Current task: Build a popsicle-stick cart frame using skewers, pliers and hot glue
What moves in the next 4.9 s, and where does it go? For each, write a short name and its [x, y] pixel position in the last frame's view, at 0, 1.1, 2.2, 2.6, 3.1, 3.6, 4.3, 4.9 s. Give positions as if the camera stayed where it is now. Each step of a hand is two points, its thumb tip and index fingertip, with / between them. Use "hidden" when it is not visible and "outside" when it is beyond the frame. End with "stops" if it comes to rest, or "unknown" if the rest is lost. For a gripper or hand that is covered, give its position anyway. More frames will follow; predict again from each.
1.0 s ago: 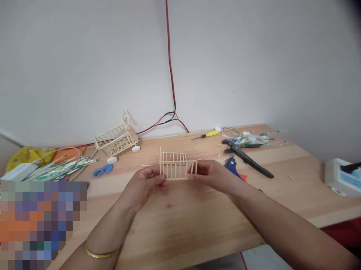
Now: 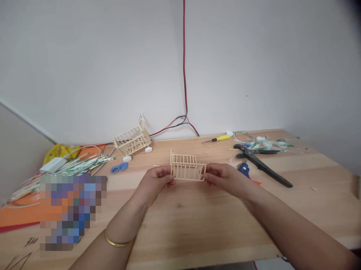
left hand: [176, 178]/[176, 175] [177, 180]/[177, 172] [177, 181]/[176, 174] [176, 181]/[176, 174] [175, 178]/[176, 174] [173, 178]/[173, 179] [172, 178]/[170, 180] [172, 177]/[168, 181]
right hand: [203, 176]/[205, 181] [202, 177]/[204, 181] [203, 178]/[205, 182] [202, 179]/[204, 183] [203, 178]/[205, 183] [203, 179]/[205, 183] [201, 179]/[198, 182] [201, 181]/[201, 183]

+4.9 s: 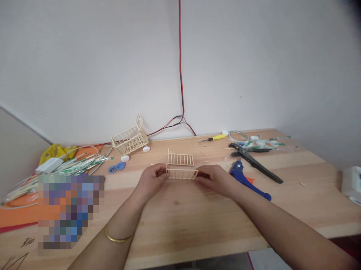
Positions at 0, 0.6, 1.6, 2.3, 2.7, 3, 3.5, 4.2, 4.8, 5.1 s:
ladder-shaped wooden stick panel: [182, 174] [180, 175] [179, 176] [180, 168] [181, 162] [182, 161] [183, 161] [183, 172] [188, 191] [185, 193]
ladder-shaped wooden stick panel: [180, 159] [180, 159] [180, 162] [181, 167] [182, 167] stops
left hand: [169, 175]/[166, 179] [166, 177]/[168, 179] [167, 178]/[169, 177] [171, 166]/[171, 164] [170, 157]/[171, 156] [169, 157]/[169, 155] [171, 159]/[171, 156] [173, 169]/[173, 166] [171, 186]/[172, 186] [165, 172]/[165, 172]
right hand: [198, 178]/[197, 181] [209, 150]/[214, 162] [189, 170]/[187, 162] [194, 161]/[191, 163] [194, 160]/[192, 160] [193, 159]/[191, 159] [195, 158]/[193, 159] [196, 168]/[194, 168] [201, 186]/[198, 185] [202, 181]/[202, 184]

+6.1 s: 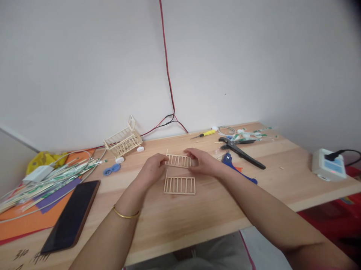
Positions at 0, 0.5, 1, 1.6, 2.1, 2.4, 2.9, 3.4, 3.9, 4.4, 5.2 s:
short wooden stick piece: hidden hidden [139, 179] [139, 179] [139, 179] [139, 179] [139, 179] [138, 180] [145, 166] [150, 155] [162, 151]
left hand: [162, 166]/[169, 162] [166, 159]/[166, 153] [182, 163]/[181, 157] [185, 163]/[184, 158] [183, 163]/[179, 158] [174, 162]/[173, 159] [142, 151]/[141, 154] [140, 174]/[138, 174] [147, 165]/[150, 165] [152, 157]/[152, 157] [162, 157]/[164, 155]
right hand: [192, 168]/[184, 153] [193, 169]/[184, 151] [186, 168]/[186, 164] [190, 161]/[191, 166] [195, 157]/[200, 166] [200, 148]/[205, 157] [200, 149]/[196, 149] [211, 139]/[213, 154] [208, 141]/[210, 154] [205, 143]/[208, 154] [198, 147]/[203, 157]

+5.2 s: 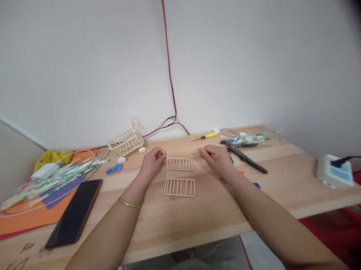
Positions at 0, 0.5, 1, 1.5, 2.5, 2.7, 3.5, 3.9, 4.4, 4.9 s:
pair of bamboo chopsticks: hidden hidden hidden hidden [35, 156] [108, 171] [190, 172] [286, 155] [256, 176] [202, 178]
clear and green chopstick wrapper: hidden hidden hidden hidden [29, 153] [107, 169] [179, 182] [191, 147] [235, 131] hidden
short wooden stick piece: [164, 152] [156, 157] [154, 162] stops
left hand: [163, 158]/[165, 156] [155, 160]/[155, 164] [107, 141]/[102, 151] unknown
right hand: [199, 150]/[204, 160] [194, 157]/[197, 161] [195, 158]/[196, 163] [195, 158]/[196, 161] [194, 159]/[194, 163] [194, 160]/[194, 162] [203, 159]/[194, 163] [329, 142]/[307, 149] [274, 157]/[262, 162] [213, 169]/[211, 173]

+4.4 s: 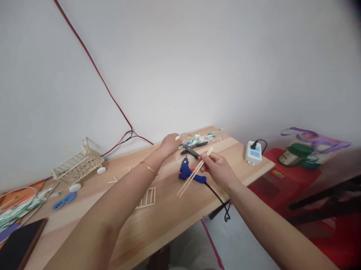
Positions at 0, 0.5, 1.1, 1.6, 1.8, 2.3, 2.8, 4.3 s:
pair of bamboo chopsticks: [195, 173] [150, 186] [112, 172] [122, 170] [117, 178] [108, 187] [124, 168] [120, 175]
left hand: [186, 142]/[184, 143] [142, 198]/[137, 212] [112, 183]/[119, 182] [117, 190]/[124, 190] [120, 196]/[124, 199] [111, 207]/[114, 209] [118, 185]/[124, 183] [121, 189]/[125, 189]
right hand: [202, 154]/[200, 159] [156, 176]/[159, 179] [106, 174]/[109, 179] [117, 166]/[125, 171] [110, 174]/[119, 179] [104, 200]/[111, 200] [120, 177]/[124, 179] [118, 185]/[123, 185]

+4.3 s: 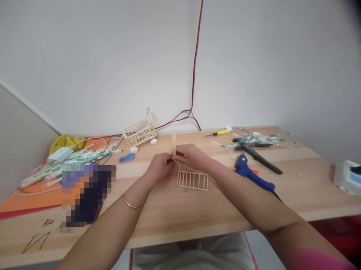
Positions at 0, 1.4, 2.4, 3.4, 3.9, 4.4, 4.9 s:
pair of bamboo chopsticks: [174, 149] [178, 147] [178, 147] [176, 143] [177, 142] stops
right hand: [174, 158]/[178, 160] [179, 156]/[183, 159] [179, 157]/[182, 160] [185, 148]/[181, 150] [185, 148]/[182, 150] [187, 145]/[184, 147] [186, 146]/[187, 148]

